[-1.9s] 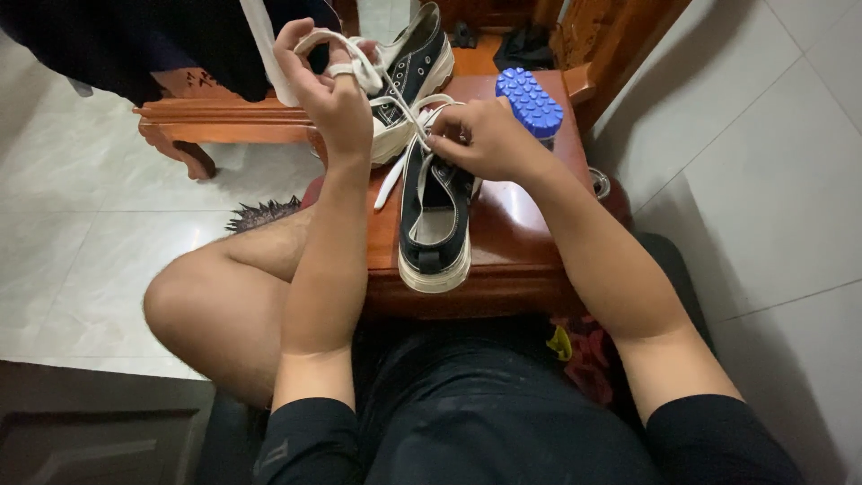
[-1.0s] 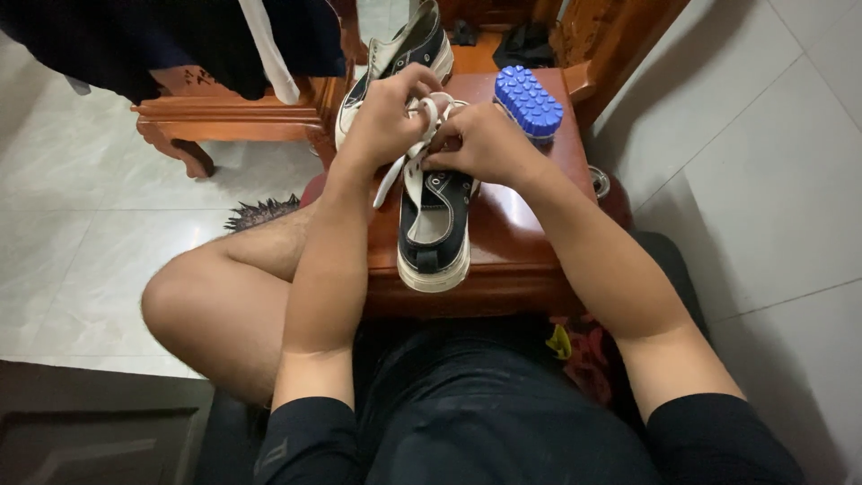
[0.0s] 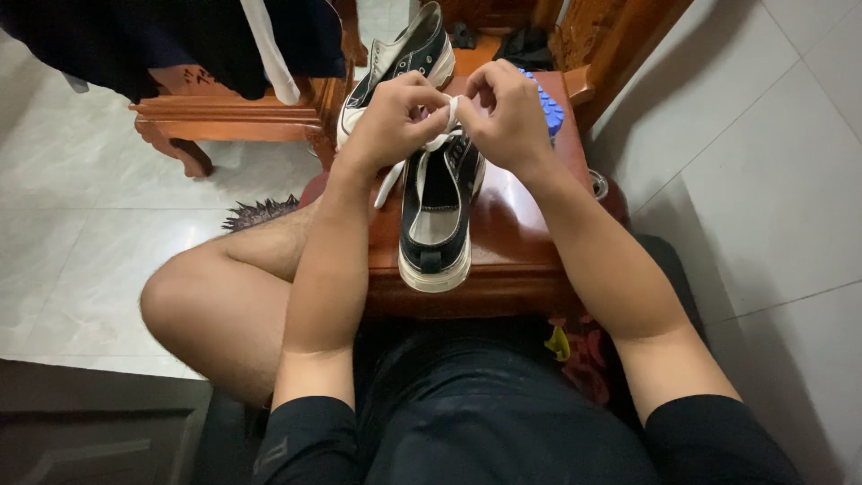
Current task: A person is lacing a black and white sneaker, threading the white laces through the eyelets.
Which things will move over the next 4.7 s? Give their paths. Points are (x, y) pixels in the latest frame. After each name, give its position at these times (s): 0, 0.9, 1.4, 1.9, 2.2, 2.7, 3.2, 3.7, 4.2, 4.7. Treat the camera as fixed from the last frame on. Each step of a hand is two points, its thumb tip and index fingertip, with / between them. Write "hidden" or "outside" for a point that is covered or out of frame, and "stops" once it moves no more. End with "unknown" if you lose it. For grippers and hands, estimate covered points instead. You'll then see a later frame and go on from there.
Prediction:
white shoelace: (451, 113) (451, 104) (424, 108) (447, 99) (440, 91) (458, 104) (492, 81) (453, 62) (544, 59) (486, 85)
left hand: (449, 112)/(451, 114) (459, 103)/(425, 137) (386, 49)/(370, 70) (441, 125)/(437, 136) (442, 87)/(436, 100) (452, 98)/(453, 89) (446, 119)/(452, 123) (425, 79)/(432, 82) (460, 121)/(455, 130) (437, 82)/(434, 92)
right hand: (467, 103)/(472, 102) (458, 98)/(460, 101) (454, 90)/(464, 93) (457, 81)/(467, 88) (451, 103)/(453, 91) (439, 100)/(435, 100) (519, 40)/(506, 32) (427, 139)/(423, 122) (490, 53)/(495, 52) (428, 129)/(433, 120)

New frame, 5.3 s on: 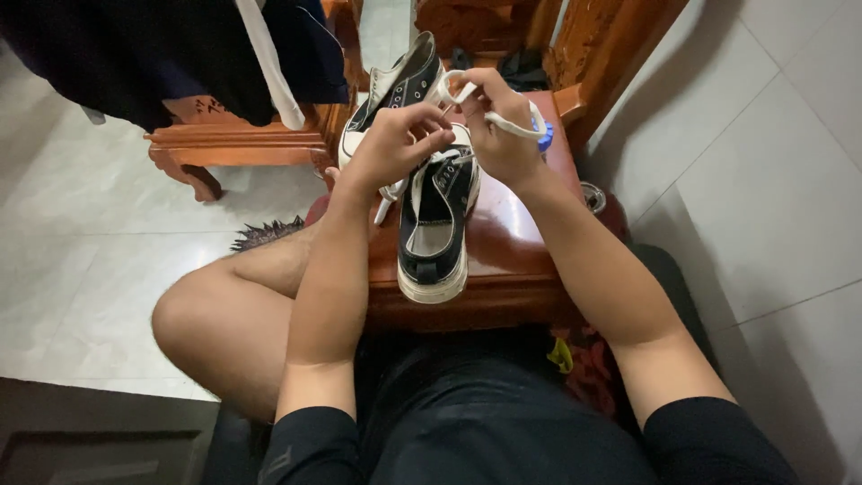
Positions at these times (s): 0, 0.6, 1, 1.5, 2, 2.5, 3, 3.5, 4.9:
white shoelace: (478, 108) (474, 119) (465, 127) (465, 128) (459, 125) (473, 141) (474, 148) (470, 151) (465, 148)
left hand: (454, 138)/(451, 131) (449, 153)/(452, 146) (452, 153)/(445, 155) (448, 143)/(433, 153) (443, 146)/(437, 151) (439, 153)/(426, 152) (433, 154)/(424, 151) (425, 161)/(426, 132) (469, 307)/(446, 303)
right hand: (462, 93)/(454, 81) (446, 110)/(437, 99) (441, 124)/(450, 108) (431, 127)/(438, 120) (428, 122)/(436, 134) (429, 141)/(435, 154) (428, 165)/(433, 163) (418, 163)/(430, 164) (417, 161)/(427, 163)

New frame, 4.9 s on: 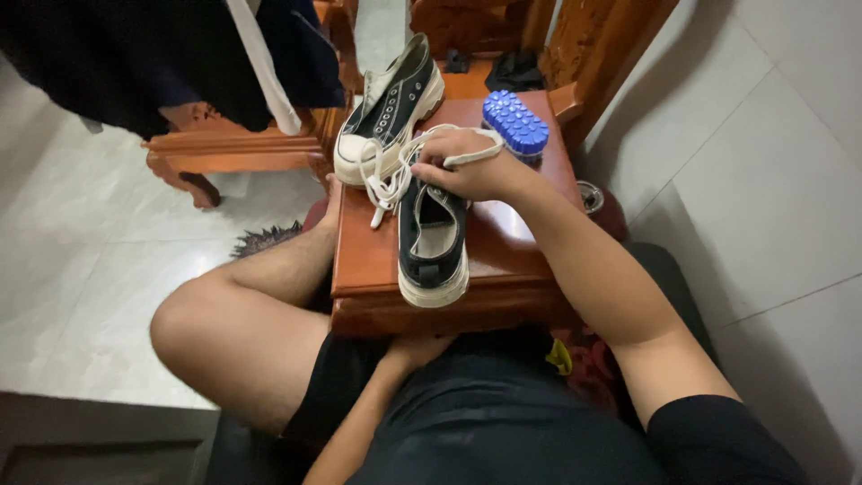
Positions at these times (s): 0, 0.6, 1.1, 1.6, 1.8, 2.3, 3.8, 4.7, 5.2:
black and white sneaker: (435, 221) (434, 219) (435, 222) (440, 239) stops
white shoelace: (461, 156) (459, 156) (460, 153) (473, 154) (476, 152) (481, 100) (482, 129) (469, 116) (423, 111)
left hand: (469, 314)/(446, 309) (443, 354)/(442, 338) (419, 398)/(429, 382) (348, 12)/(362, 30) (396, 23)/(406, 28) (443, 67)/(448, 79) (466, 162)/(458, 163) (437, 121)/(455, 113) (394, 65)/(401, 43)
right hand: (413, 170)/(423, 172) (411, 170)/(420, 172) (414, 170)/(428, 176) (419, 179)/(433, 181) (419, 172)/(434, 180) (425, 92)/(427, 99) (450, 95)/(453, 135) (431, 110)/(465, 107) (423, 172)/(424, 167)

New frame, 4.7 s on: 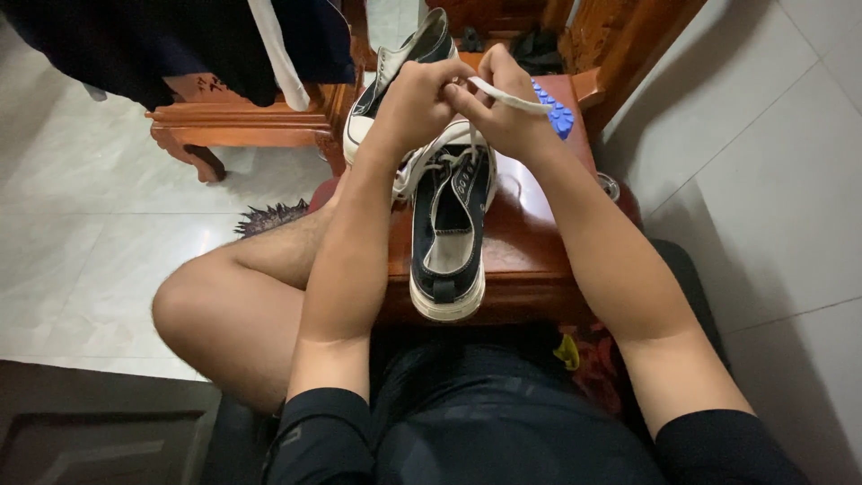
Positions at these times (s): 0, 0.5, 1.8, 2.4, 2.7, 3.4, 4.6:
white shoelace: (490, 94) (441, 87) (443, 141) (449, 140) (450, 135) (461, 112) (469, 99)
left hand: (455, 99)/(475, 91) (412, 35)/(422, 10) (452, 110)/(449, 124) (458, 103)/(457, 115) (459, 101)/(458, 112) (466, 105)/(458, 130) (473, 139)/(465, 134)
right hand: (450, 87)/(485, 85) (438, 153)/(438, 148) (452, 144)/(469, 155) (481, 157)/(488, 147) (450, 152)/(487, 151) (474, 97)/(480, 72) (477, 73)/(478, 74)

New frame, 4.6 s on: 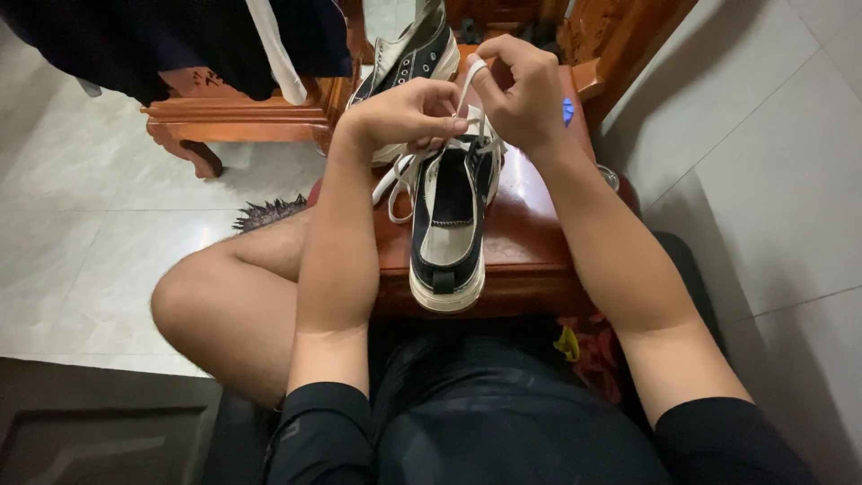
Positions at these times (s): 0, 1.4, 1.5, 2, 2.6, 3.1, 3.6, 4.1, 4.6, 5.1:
white shoelace: (467, 89) (500, 67) (498, 64) (473, 57) (472, 65) (490, 74) (494, 70) (504, 66) stops
left hand: (471, 129)/(464, 125) (468, 124)/(474, 130) (466, 112)/(469, 120) (442, 55)/(448, 59) (418, 28)/(449, 19) (430, 34)/(466, 24) (451, 58)/(481, 46) (471, 77)/(471, 112) (477, 86)/(486, 111) (480, 109)/(483, 123)
right hand: (474, 62)/(475, 63) (517, 18)/(501, 35) (516, 15)/(503, 35) (442, 111)/(444, 100) (438, 120)/(452, 124) (462, 66)/(482, 83) (490, 38)/(484, 52) (514, 19)/(509, 19) (535, 8)/(528, 9) (536, 7)/(531, 15)

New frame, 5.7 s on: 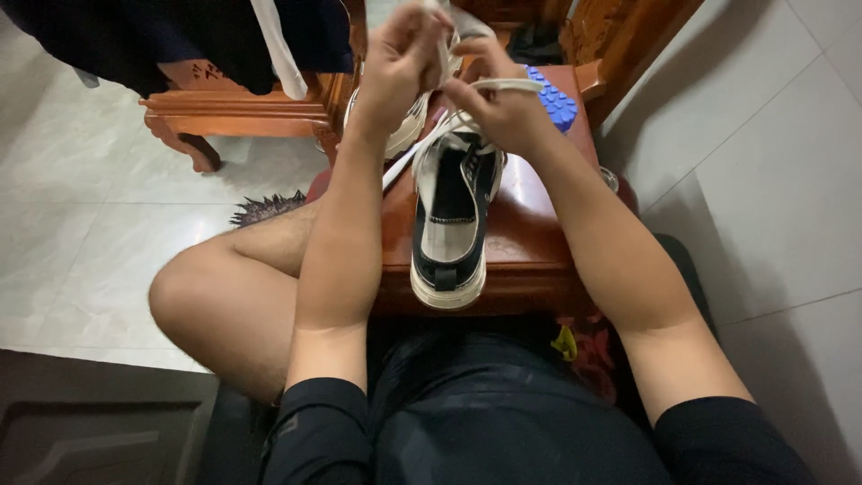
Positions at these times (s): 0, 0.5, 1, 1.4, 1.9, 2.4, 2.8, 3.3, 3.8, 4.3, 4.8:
white shoelace: (474, 78) (486, 68) (491, 69) (490, 69) (490, 78) (482, 83) (478, 90) stops
left hand: (437, 24)/(451, 28) (431, 34)/(462, 35) (473, 144)/(483, 135) (462, 148)/(479, 119) (450, 138)/(457, 114) (442, 121)/(438, 100) (456, 109)/(449, 104) (460, 93)/(442, 85) (458, 73)/(441, 61) (448, 90)/(446, 61) (451, 90)/(447, 65)
right hand: (442, 87)/(451, 57) (467, 58)/(466, 67) (486, 35)/(483, 31) (485, 34)/(483, 30) (456, 69)/(453, 62) (453, 74)/(452, 57) (463, 61)/(459, 56) (481, 46)/(494, 95) (451, 72)/(451, 67) (448, 87)/(444, 82) (448, 92)/(444, 83)

